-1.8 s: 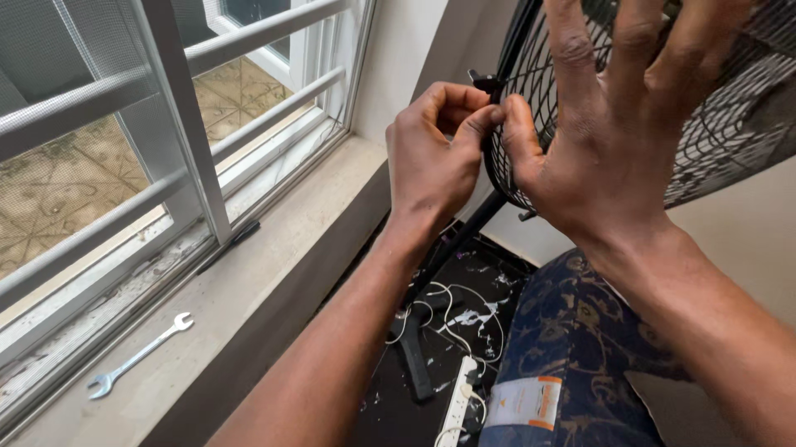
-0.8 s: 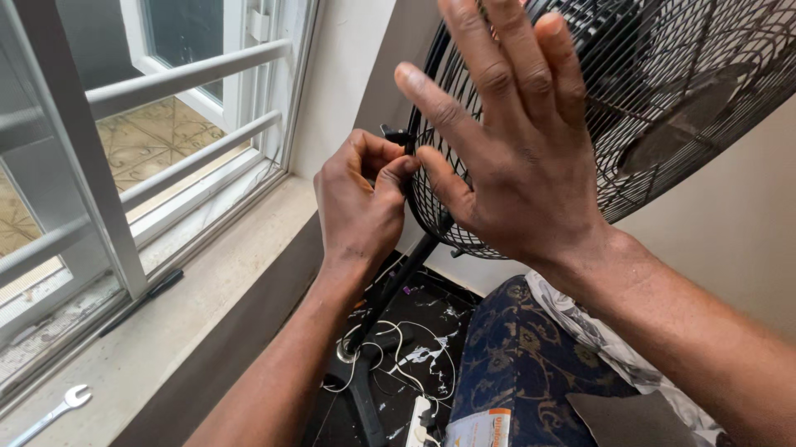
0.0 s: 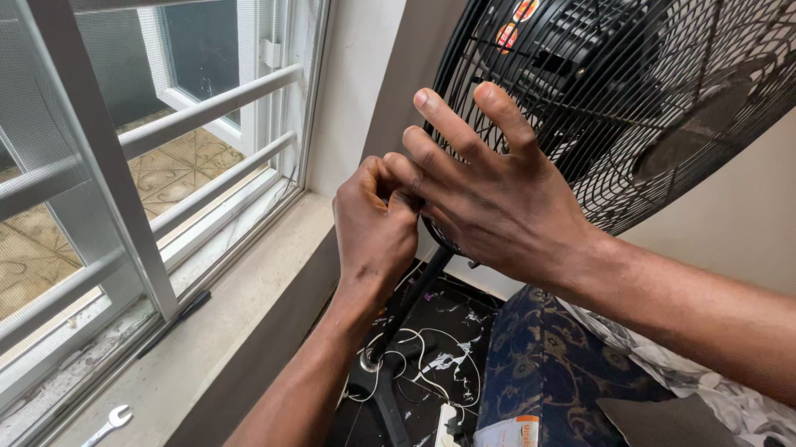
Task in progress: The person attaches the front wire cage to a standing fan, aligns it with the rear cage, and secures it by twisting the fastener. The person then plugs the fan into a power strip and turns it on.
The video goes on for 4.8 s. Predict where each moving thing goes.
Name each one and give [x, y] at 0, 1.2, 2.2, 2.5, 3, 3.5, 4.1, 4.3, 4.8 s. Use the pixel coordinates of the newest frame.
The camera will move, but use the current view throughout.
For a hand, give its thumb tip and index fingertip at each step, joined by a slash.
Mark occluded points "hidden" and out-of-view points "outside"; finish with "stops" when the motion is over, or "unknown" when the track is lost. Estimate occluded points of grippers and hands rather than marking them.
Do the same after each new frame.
black standing fan with wire cage: [597, 87] [575, 114] [576, 107] [608, 92] [708, 51] [692, 30] [691, 58] [710, 60] [683, 66]
left hand: [406, 182]/[408, 191] [402, 52]/[435, 104] [397, 100]/[434, 115] [405, 97]/[434, 113] [534, 33]/outside [558, 102]/outside [551, 133]/outside [590, 97]/outside [775, 53]/outside
right hand: [424, 198]/[396, 147] [433, 216]/[565, 153] [429, 211]/[565, 147] [429, 191]/[578, 127] [733, 119]/[759, 82] outside/[792, 112] outside outside outside/[775, 50]

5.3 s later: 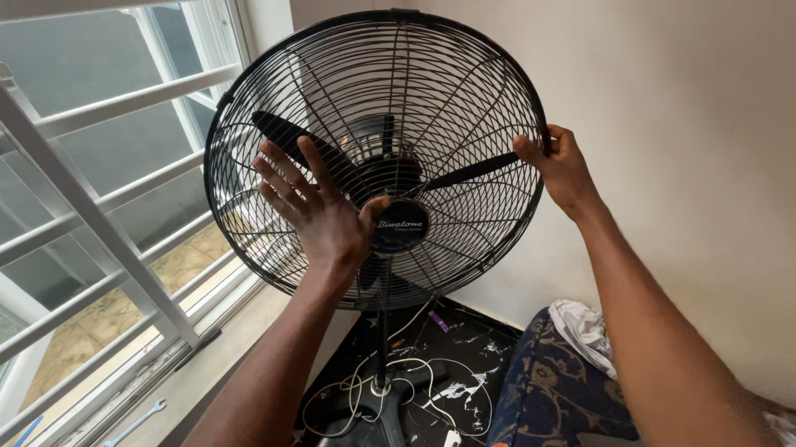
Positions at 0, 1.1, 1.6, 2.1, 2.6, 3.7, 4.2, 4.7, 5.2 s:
black standing fan with wire cage: [386, 184] [367, 178] [365, 170] [365, 177] [370, 167] [386, 216] [395, 279] [395, 275] [391, 273]
left hand: [395, 197]/[300, 148] [322, 180]/[263, 92] [303, 162]/[272, 91] [307, 163]/[288, 107] [316, 264]/[329, 275] [354, 275]/[382, 274] [347, 288]/[383, 292] [349, 284]/[384, 290] [351, 277]/[393, 279]
right hand: [519, 142]/[533, 132] [440, 218]/[490, 209] [420, 226]/[436, 224] [414, 232]/[426, 228] [451, 245]/[442, 235] [414, 331]/[426, 331] [408, 339]/[420, 341] [404, 334]/[414, 335] [407, 326]/[416, 329]

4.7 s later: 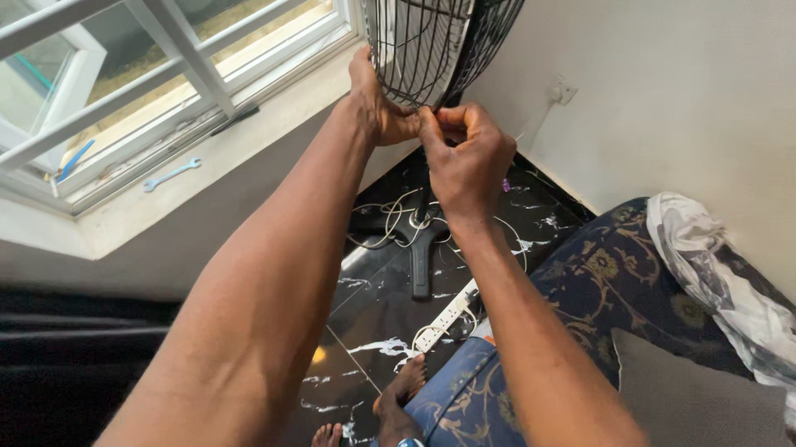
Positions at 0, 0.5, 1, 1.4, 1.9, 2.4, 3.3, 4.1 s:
black standing fan with wire cage: [442, 25] [435, 22] [427, 19] [436, 15] outside outside outside outside
left hand: [372, 42]/[421, 67] [379, 35]/[441, 62] [369, 36]/[430, 69] [369, 38]/[426, 75] [371, 40]/[436, 85] [367, 33]/[424, 90] [364, 33]/[434, 83] [376, 38]/[403, 78]
right hand: [422, 111]/[438, 120] [431, 101]/[445, 113] [414, 156]/[441, 124] [429, 135]/[448, 113] [440, 124]/[443, 106] [423, 116]/[439, 93] [426, 122]/[486, 69] [434, 126]/[499, 41]

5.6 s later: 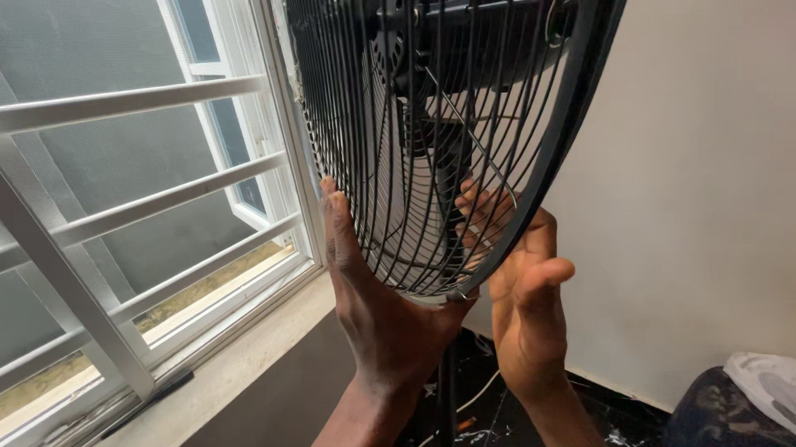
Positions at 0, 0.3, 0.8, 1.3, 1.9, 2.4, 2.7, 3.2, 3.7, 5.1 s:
black standing fan with wire cage: [448, 62] [420, 15] outside outside outside outside outside outside outside outside
left hand: [482, 265]/[339, 204] [473, 280]/[320, 193] [378, 273]/[261, 126] [181, 60]/[219, 81] outside outside outside outside outside outside
right hand: [555, 272]/[493, 199] [453, 296]/[506, 189] [347, 221]/[517, 147] unknown

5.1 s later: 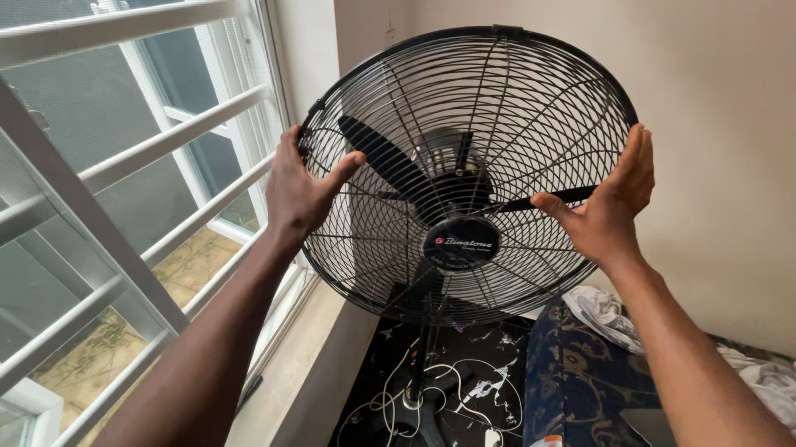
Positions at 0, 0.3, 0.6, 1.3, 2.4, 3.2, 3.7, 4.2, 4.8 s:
black standing fan with wire cage: [463, 196] [464, 196] [463, 190] [455, 204] [445, 294] [439, 300] [439, 299] [436, 291] [438, 281]
left hand: [362, 162]/[295, 128] [358, 170]/[299, 135] [349, 170]/[294, 134] [326, 189]/[282, 157] [406, 326]/[398, 272] [402, 318]/[409, 275] [409, 324]/[418, 283] [410, 315]/[414, 293] [407, 306]/[408, 304]
right hand: [534, 201]/[642, 129] [536, 204]/[643, 132] [538, 198]/[645, 142] [550, 213]/[624, 189] [452, 326]/[482, 307] [404, 325]/[458, 316] [413, 319]/[459, 317] [419, 314]/[452, 316] [428, 330]/[436, 293]

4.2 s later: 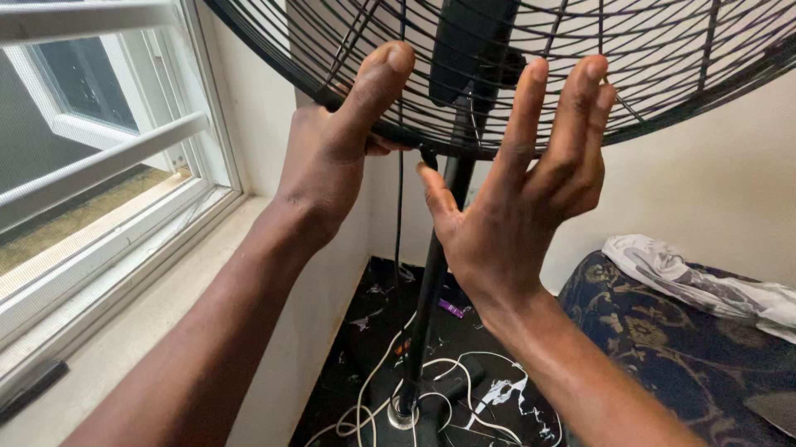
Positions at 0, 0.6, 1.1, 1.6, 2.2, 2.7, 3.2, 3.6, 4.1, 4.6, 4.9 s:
black standing fan with wire cage: [485, 31] [482, 25] [466, 38] [463, 40] [466, 12] outside outside outside outside [499, 10] outside
left hand: [407, 75]/[412, 109] [397, 73]/[396, 134] [384, 81]/[410, 51] [352, 80]/[387, 47] [349, 75]/outside [349, 13]/[378, 35] [356, 26]/[386, 56] [365, 35]/[394, 73] [368, 40]/outside [383, 64]/outside [395, 70]/outside
right hand: [423, 183]/[540, 99] [455, 193]/[458, 149] [421, 182]/[594, 142] [425, 167]/[538, 57] [407, 157]/[599, 141] [407, 139]/[458, 96] [414, 142]/[404, 129] [414, 152]/[457, 154] [407, 152]/[515, 125] [415, 158]/[518, 124] [469, 136]/[521, 113]

